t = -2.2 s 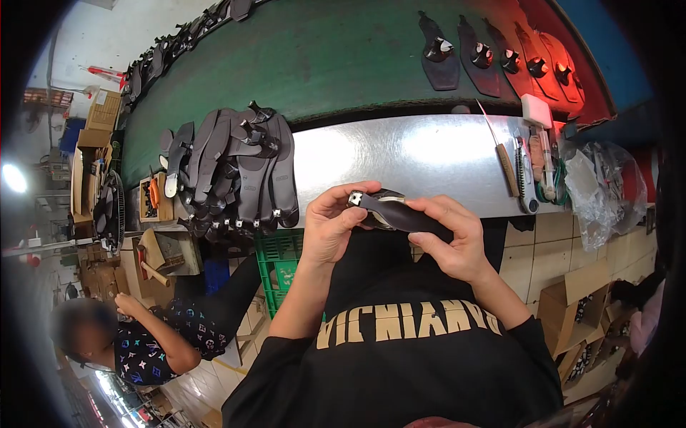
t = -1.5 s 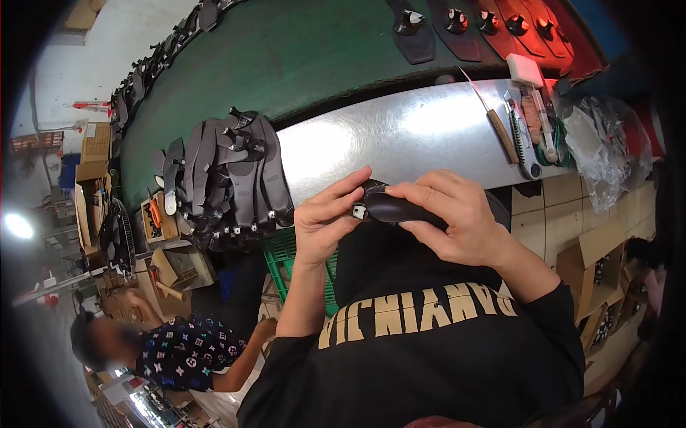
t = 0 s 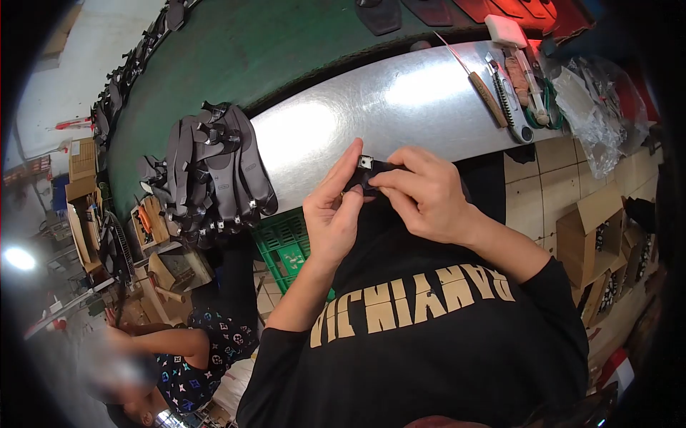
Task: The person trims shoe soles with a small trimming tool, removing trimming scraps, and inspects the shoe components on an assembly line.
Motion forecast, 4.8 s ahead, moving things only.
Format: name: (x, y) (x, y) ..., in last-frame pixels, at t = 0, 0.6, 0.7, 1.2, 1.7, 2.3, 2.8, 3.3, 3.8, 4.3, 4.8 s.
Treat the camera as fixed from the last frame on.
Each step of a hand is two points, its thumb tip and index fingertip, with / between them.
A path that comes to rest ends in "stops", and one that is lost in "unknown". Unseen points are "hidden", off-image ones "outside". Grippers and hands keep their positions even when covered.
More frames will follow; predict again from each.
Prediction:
black heeled shoe sole: (388, 178) (393, 189) (393, 189) (395, 186) (403, 189) (384, 202) (348, 128) (365, 101) (378, 138) (381, 129) (209, 89)
wooden-handled trimming tool: (474, 79) (474, 79) (474, 79) (474, 79) (474, 79) (474, 79) (467, 73) (372, 185) (371, 199) (361, 210) (322, 242)
left hand: (357, 190)/(356, 145) (356, 188)/(361, 155) (357, 188)/(361, 154) (336, 177)/(339, 135) (349, 176)/(368, 169) (361, 193)/(365, 184) (311, 169)/(319, 156) (317, 153)/(337, 152) (270, 171)/(321, 171) (261, 172)/(309, 175) (195, 172)/(220, 157)
right hand: (391, 189)/(384, 182) (391, 209)/(384, 191) (390, 209)/(386, 190) (386, 203)/(384, 188) (390, 189)/(401, 183) (391, 182)/(395, 182) (474, 86)/(467, 59) (379, 190)/(361, 160) (372, 202)/(354, 177) (367, 217)/(360, 214) (329, 249)/(326, 249)

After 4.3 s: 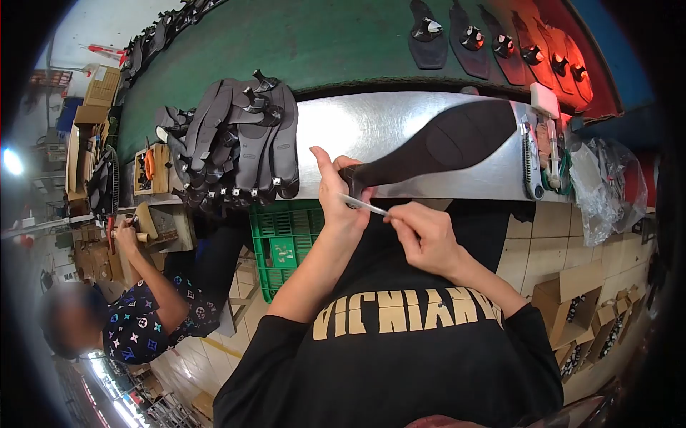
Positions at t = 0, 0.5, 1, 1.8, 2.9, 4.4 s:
black heeled shoe sole: (431, 150) (289, 55) hidden hidden hidden hidden
black heeled shoe sole: (428, 36) (428, 36) (428, 36) (424, 39) (418, 195) (427, 205)
wooden-handled trimming tool: (390, 215) (355, 231) (482, 140) (503, 119) (508, 137) (508, 137)
left hand: (308, 151)/(353, 169) (240, 128)/(272, 123) (133, 185)/(126, 185) (428, 24)/(419, 14) (378, 185)/(383, 160) (391, 201)/(406, 170)
right hand: (396, 222)/(392, 218) (358, 240)/(356, 240) (490, 146)/(485, 142) (508, 124)/(503, 115) (433, 216)/(433, 179) (429, 215)/(425, 204)

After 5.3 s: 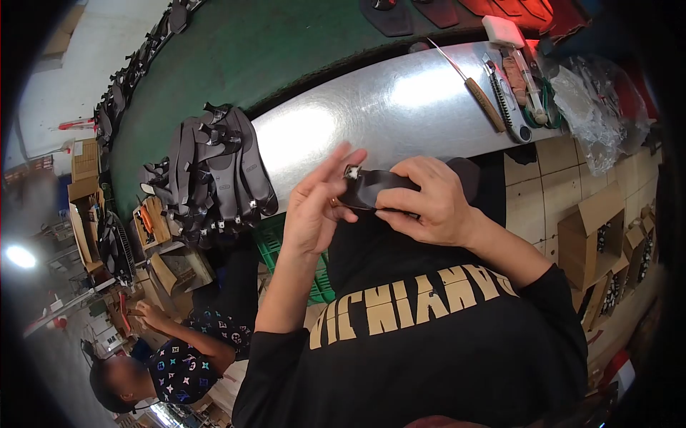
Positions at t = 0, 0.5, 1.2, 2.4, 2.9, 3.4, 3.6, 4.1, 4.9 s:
black heeled shoe sole: (394, 187) (398, 197) (382, 207) (374, 126) (381, 140) (267, 126) (293, 138) (305, 144) (291, 181)
wooden-handled trimming tool: (469, 85) (469, 85) (469, 85) (370, 202) (361, 196) (362, 189) (353, 216) (368, 198) (379, 191)
left hand: (342, 179)/(354, 153) (352, 181)/(374, 174) (348, 194)/(356, 187) (277, 172)/(317, 168) (255, 194)/(311, 185) (283, 168)/(322, 173) (283, 163)/(313, 175) (286, 162)/(321, 130) (361, 190)/(338, 147)
right hand: (390, 210)/(388, 199) (393, 196)/(404, 191) (389, 197)/(383, 192) (376, 205)/(361, 172) (375, 200)/(367, 191) (372, 197)/(372, 195) (361, 223)/(361, 219) (356, 202)/(345, 159) (380, 193)/(362, 168)

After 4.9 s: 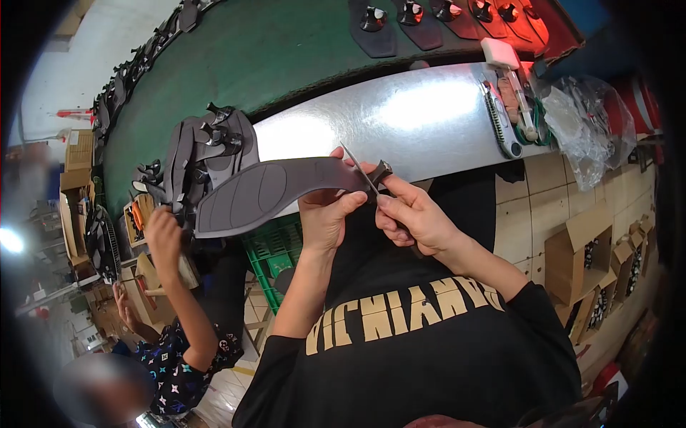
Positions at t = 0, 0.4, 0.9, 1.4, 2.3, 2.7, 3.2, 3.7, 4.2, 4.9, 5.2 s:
black heeled shoe sole: (292, 184) (320, 154) (330, 152) (352, 155) (340, 161) (148, 193) hidden hidden hidden hidden hidden
black heeled shoe sole: (284, 280) (284, 280) (284, 280) (284, 280) (284, 280) (284, 280) (273, 281) (261, 247) (345, 222) (337, 222) (345, 220)
wooden-handled trimming tool: (378, 197) (386, 189) (388, 175) (385, 174) (383, 172) (360, 160) (370, 168) (316, 245) (370, 204) (355, 212) (362, 209)
left hand: (361, 195)/(341, 153) (332, 179)/(337, 153) (341, 189)/(348, 172) (347, 193)/(356, 177) (340, 199)/(337, 168) (133, 241)/(139, 232) (315, 257)/(309, 245) (251, 240)/(222, 237) (326, 176)/(330, 156) (322, 174)/(335, 155) (332, 172)/(337, 150)
right hand: (380, 198)/(363, 174) (391, 194)/(369, 189) (368, 186)/(367, 179) (372, 194)/(372, 193) (361, 193)/(364, 193) (359, 173)/(350, 146) (375, 174)/(359, 159) (301, 269)/(283, 221) (350, 223)/(337, 209) (340, 244)/(341, 232) (345, 236)/(344, 226)

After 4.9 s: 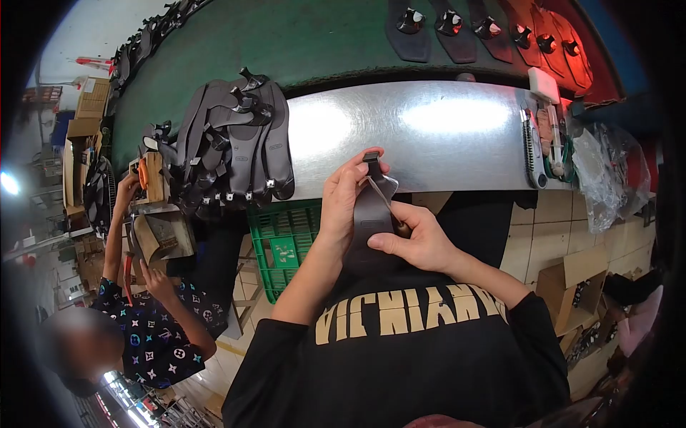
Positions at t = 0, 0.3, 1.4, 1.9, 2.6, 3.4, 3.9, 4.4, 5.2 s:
black heeled shoe sole: (371, 219) (379, 218) (378, 220) (371, 222) (372, 224) (375, 224) (381, 232) (165, 145) hidden
wooden-handled trimming tool: (392, 213) (400, 211) (400, 213) (395, 220) (397, 230) (421, 185) (407, 198) (502, 111) (501, 122)
left hand: (364, 166)/(379, 150) (376, 167)/(384, 145) (380, 167)/(383, 145) (375, 162)/(384, 151) (382, 170)/(389, 159) (352, 159)/(387, 161) (356, 164)/(407, 185) (141, 167)/(134, 162) (398, 24)/(371, 8)
right hand: (373, 242)/(373, 229) (380, 236)/(378, 224) (381, 239)/(379, 227) (373, 239)/(378, 230) (375, 244)/(385, 238) (429, 194)/(411, 184) (418, 201)/(401, 181) (510, 131)/(503, 102) (508, 140)/(515, 108)

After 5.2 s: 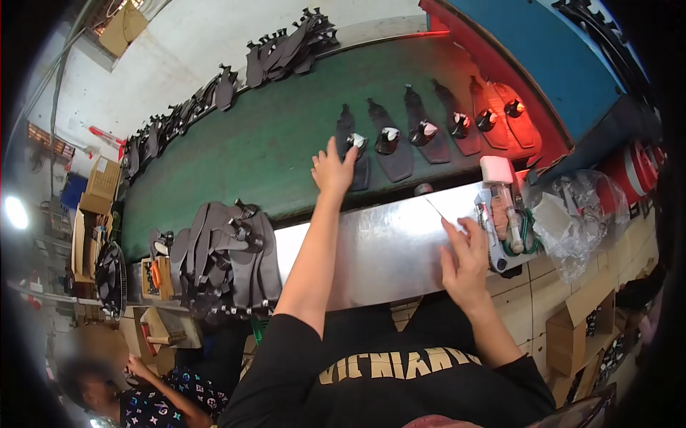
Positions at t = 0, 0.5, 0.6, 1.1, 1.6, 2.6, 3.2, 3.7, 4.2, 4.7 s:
black heeled shoe sole: (353, 150) (377, 259) (388, 276) (379, 300) (377, 303) (383, 310) (382, 305) (382, 312) (382, 311) (390, 319)
left hand: (357, 154)/(334, 141) (364, 261)/(366, 243) (363, 291)/(365, 274) (335, 305)/(335, 282) (339, 307)/(339, 286) (347, 317)/(351, 298) (348, 309)/(360, 287) (351, 314)/(358, 290) (344, 301)/(349, 277) (359, 306)/(372, 303)
right hand: (448, 250)/(449, 223) (419, 263)/(415, 226) (399, 280)/(394, 247) (373, 327)/(374, 293) (376, 323)/(372, 298) (378, 324)/(369, 301) (377, 317)/(374, 307) (374, 331)/(373, 317) (376, 327)/(374, 317) (382, 318)/(390, 313)

